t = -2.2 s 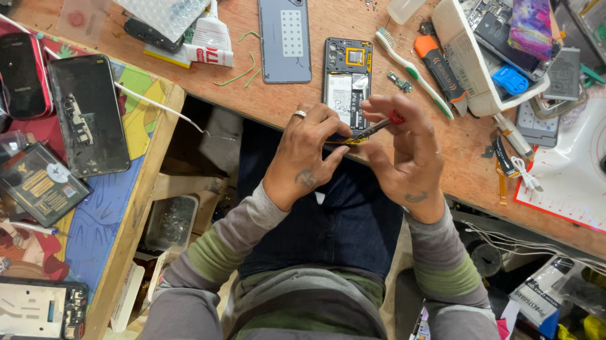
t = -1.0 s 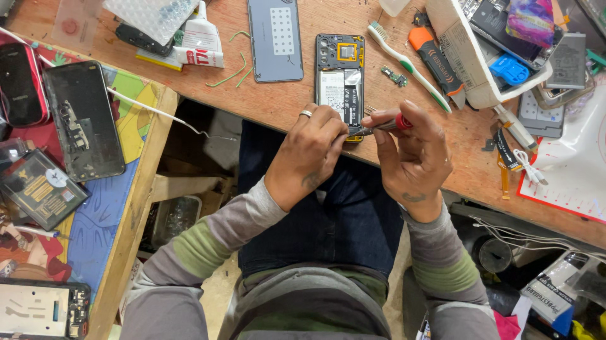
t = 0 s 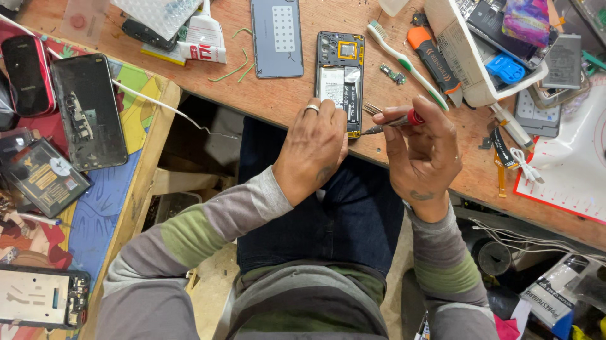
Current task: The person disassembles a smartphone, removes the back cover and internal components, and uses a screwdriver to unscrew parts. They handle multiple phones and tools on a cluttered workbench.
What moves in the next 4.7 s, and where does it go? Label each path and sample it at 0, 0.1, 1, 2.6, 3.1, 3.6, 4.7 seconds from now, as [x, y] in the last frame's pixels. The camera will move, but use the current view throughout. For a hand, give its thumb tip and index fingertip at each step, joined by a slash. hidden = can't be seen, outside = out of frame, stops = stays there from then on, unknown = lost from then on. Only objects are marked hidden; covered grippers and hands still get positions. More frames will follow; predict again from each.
red-capped precision screwdriver: [394, 123] [392, 124] [353, 136] [371, 88] hidden hidden [361, 114]
left hand: [345, 135]/[338, 126] [346, 132]/[340, 125] [328, 128]/[330, 115] [326, 127]/[326, 114] [325, 126]/[326, 114] [327, 137]/[330, 115] [332, 133]/[334, 111]
right hand: [386, 130]/[419, 100] [384, 131]/[416, 101] [351, 140]/[353, 134] [368, 98]/[381, 84] outside outside [340, 123]/[364, 92]

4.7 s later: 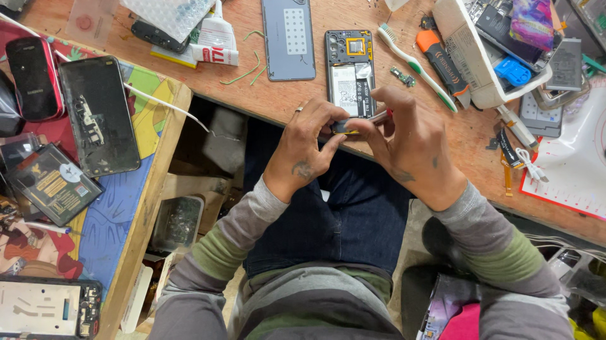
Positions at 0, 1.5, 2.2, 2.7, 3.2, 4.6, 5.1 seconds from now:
red-capped precision screwdriver: [376, 118] [371, 121] [378, 117] [379, 118] [372, 112] [360, 92] [368, 95]
right hand: [354, 127]/[379, 96] [363, 140]/[372, 87] [360, 134]/[378, 80] [370, 130]/[381, 80] [376, 125]/[379, 92] [372, 97]/[383, 85] [387, 44]/[394, 44]

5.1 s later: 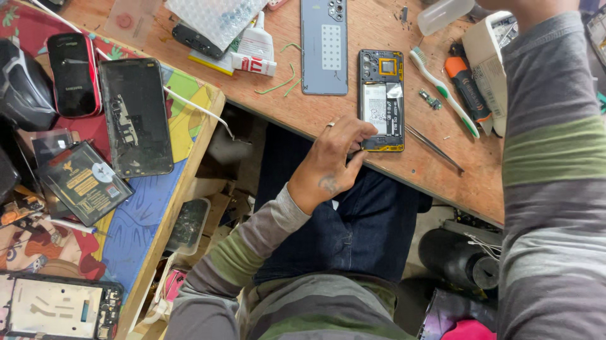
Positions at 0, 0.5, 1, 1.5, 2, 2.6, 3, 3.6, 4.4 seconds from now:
red-capped precision screwdriver: [402, 119] [415, 125] [431, 133] [422, 127] [414, 128] [424, 127] [420, 132] [419, 132] [452, 124]
left hand: [362, 155]/[373, 131] [367, 157]/[373, 126] [374, 155]/[373, 121] stops
right hand: [417, 68]/[425, 68] [507, 33]/[513, 35] [412, 132]/[434, 103] [405, 127]/[430, 103] [400, 140]/[422, 108] [400, 138]/[422, 99] [409, 140]/[422, 103] [410, 143]/[427, 97] [432, 131]/[472, 80]

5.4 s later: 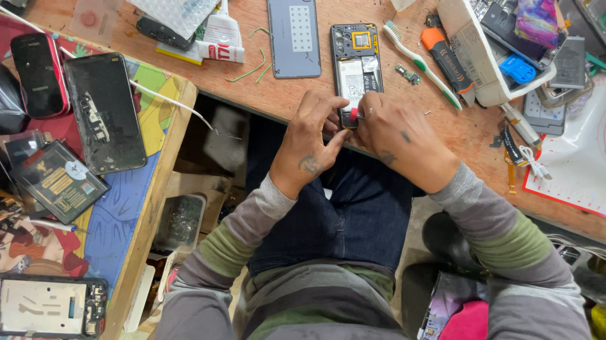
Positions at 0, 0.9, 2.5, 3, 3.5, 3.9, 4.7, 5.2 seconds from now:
red-capped precision screwdriver: [355, 114] [356, 113] [395, 44] [393, 60] [390, 77] [388, 93] [371, 91] [368, 93]
right hand: [354, 124]/[372, 115] [356, 123]/[370, 112] [392, 54]/[403, 48] [389, 45]/[397, 44] outside [370, 98]/[388, 61] [343, 100]/[372, 75] [348, 107]/[365, 77]

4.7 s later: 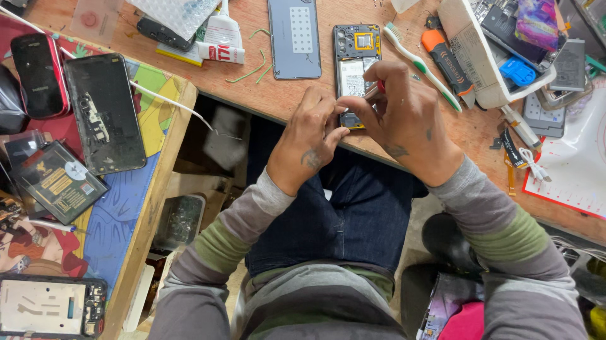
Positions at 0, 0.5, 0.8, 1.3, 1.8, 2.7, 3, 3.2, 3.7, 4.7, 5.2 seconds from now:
red-capped precision screwdriver: [370, 93] [367, 96] [369, 89] [358, 98] [366, 94] [370, 92] [370, 91] [390, 84] [348, 113] [361, 85] [397, 39]
left hand: [345, 130]/[340, 107] [343, 130]/[340, 109] [342, 129]/[340, 101] [341, 128]/[340, 100] [342, 129]/[340, 100] [341, 129]/[341, 102] [342, 130]/[342, 101] [341, 131]/[339, 101] [341, 131]/[337, 96] stops
right hand: [342, 103]/[372, 78] [347, 109]/[365, 80] [350, 105]/[364, 70] [350, 119]/[355, 68] [349, 106]/[357, 67] [346, 107]/[362, 60] [348, 109]/[362, 54] [369, 87]/[392, 32] [345, 122]/[350, 113] [359, 93]/[364, 82] outside

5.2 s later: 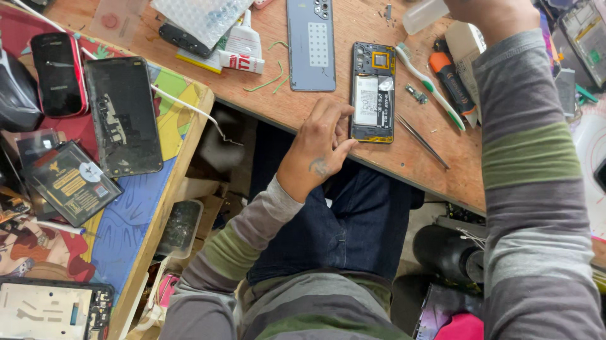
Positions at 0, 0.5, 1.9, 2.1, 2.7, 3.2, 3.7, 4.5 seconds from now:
red-capped precision screwdriver: [416, 66] [468, 12] [383, 126] [382, 124] [383, 124] [382, 129] [391, 124] [413, 117]
right hand: [446, 1]/[457, 7] [452, 20]/[460, 30] [367, 135]/[378, 120] [369, 143]/[388, 104] [371, 143]/[387, 100] [378, 144]/[381, 105] [367, 138]/[383, 101] [397, 122]/[431, 67]

